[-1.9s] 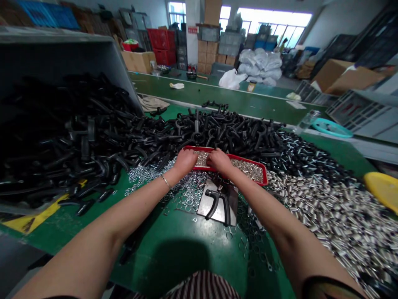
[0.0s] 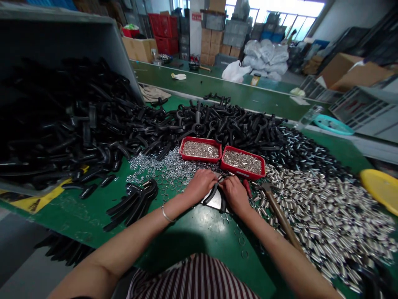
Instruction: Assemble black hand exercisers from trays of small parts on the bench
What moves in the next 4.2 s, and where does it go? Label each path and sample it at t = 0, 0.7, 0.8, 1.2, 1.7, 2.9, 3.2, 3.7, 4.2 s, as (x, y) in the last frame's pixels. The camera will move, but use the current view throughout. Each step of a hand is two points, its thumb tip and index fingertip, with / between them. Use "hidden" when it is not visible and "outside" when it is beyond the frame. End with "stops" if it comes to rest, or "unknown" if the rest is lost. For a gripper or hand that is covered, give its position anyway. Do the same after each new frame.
wooden-handled claw hammer: (279, 213) (279, 213) (279, 213) (284, 218) (273, 205) (256, 201) (262, 206) (262, 207) (265, 186)
left hand: (216, 181)/(216, 182) (219, 182)/(217, 183) (220, 183)/(218, 184) (219, 185)/(221, 184) (198, 149)/(199, 150) (221, 172)/(221, 175) (225, 174)/(225, 176) (225, 177)/(223, 178) (222, 185)/(218, 185)
right hand: (220, 184)/(221, 187) (223, 186)/(219, 181) (231, 186)/(227, 180) (274, 211)/(276, 205) (263, 204)/(264, 210) (246, 193)/(244, 203) (252, 195)/(248, 203) (252, 195)/(247, 203) (258, 184)/(253, 191)

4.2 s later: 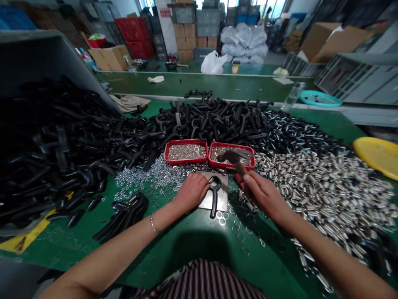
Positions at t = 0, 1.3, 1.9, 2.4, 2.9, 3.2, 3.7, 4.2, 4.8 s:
black hand exerciser: (210, 192) (172, 204) hidden hidden hidden hidden hidden hidden hidden
wooden-handled claw hammer: (249, 181) (250, 198) (252, 202) (250, 209) (262, 213) stops
small silver spring: hidden hidden hidden hidden hidden hidden hidden (267, 174) (244, 184)
left hand: (211, 186)/(208, 186) (165, 202)/(163, 199) (81, 207)/(96, 197) unknown
right hand: (244, 179)/(241, 186) (241, 205)/(244, 197) (255, 204)/(252, 194) (244, 198)/(241, 194) (269, 190)/(265, 188) (262, 177)/(264, 177) (269, 170)/(273, 173) (265, 171)/(268, 171) (245, 182)/(247, 181)

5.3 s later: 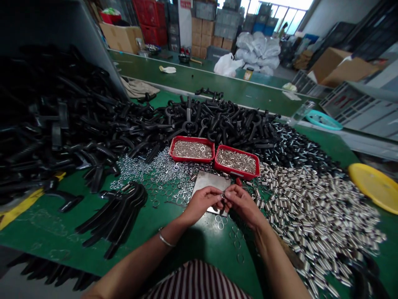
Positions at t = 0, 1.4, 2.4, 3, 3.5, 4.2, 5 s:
bunch of black hand exercisers: (116, 215) (115, 210) (68, 211) stops
small silver spring: (224, 195) (225, 207) (221, 206) (232, 200) (238, 200) (235, 201) hidden
left hand: (223, 197)/(221, 195) (152, 204)/(154, 203) (147, 186)/(148, 188) (192, 175)/(196, 172) (218, 223)/(221, 220) (177, 207)/(184, 199) (105, 167)/(105, 162)
right hand: (228, 193)/(228, 194) (225, 209)/(225, 202) (220, 210)/(222, 203) (232, 203)/(232, 199) (236, 202)/(237, 199) (232, 203)/(233, 198) unknown

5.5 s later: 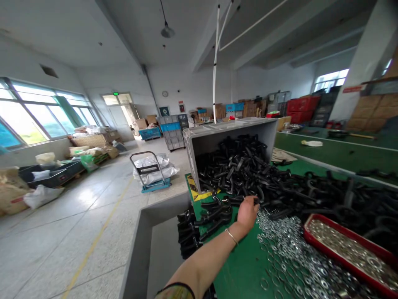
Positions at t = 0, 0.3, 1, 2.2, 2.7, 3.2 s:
black exerciser handle with spring mount: (241, 200) (291, 246) outside outside outside outside
left hand: (257, 206)/(257, 199) (306, 257)/(299, 239) outside outside outside outside

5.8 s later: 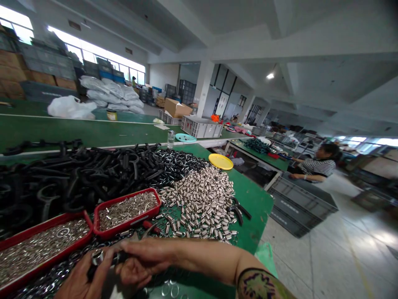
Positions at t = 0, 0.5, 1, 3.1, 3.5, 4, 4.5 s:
wooden-handled claw hammer: hidden hidden hidden (166, 243) (176, 228) (174, 233) (164, 235)
black exerciser handle with spring mount: (107, 267) (105, 268) (103, 277) (102, 276) (102, 277) (105, 275) (104, 274)
small silver spring: hidden hidden (92, 265) hidden (119, 255) stops
right hand: (118, 246)/(121, 279) (107, 274)/(114, 276) (116, 258)/(118, 294) (162, 248)/(166, 241) (163, 235)/(164, 230) (162, 239)/(163, 241) (150, 247)/(149, 247)

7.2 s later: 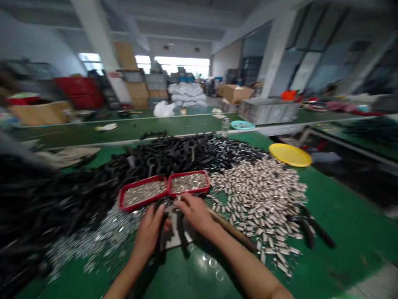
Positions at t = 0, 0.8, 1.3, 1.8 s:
black curved exerciser handle: (182, 228) (179, 234) (174, 242) (173, 234)
left hand: (168, 202)/(171, 203) (166, 207)/(170, 212) (179, 241)/(165, 227) (171, 195)/(169, 197)
right hand: (175, 204)/(177, 208) (174, 206)/(178, 213) (168, 226)/(168, 232) (184, 182)/(186, 184)

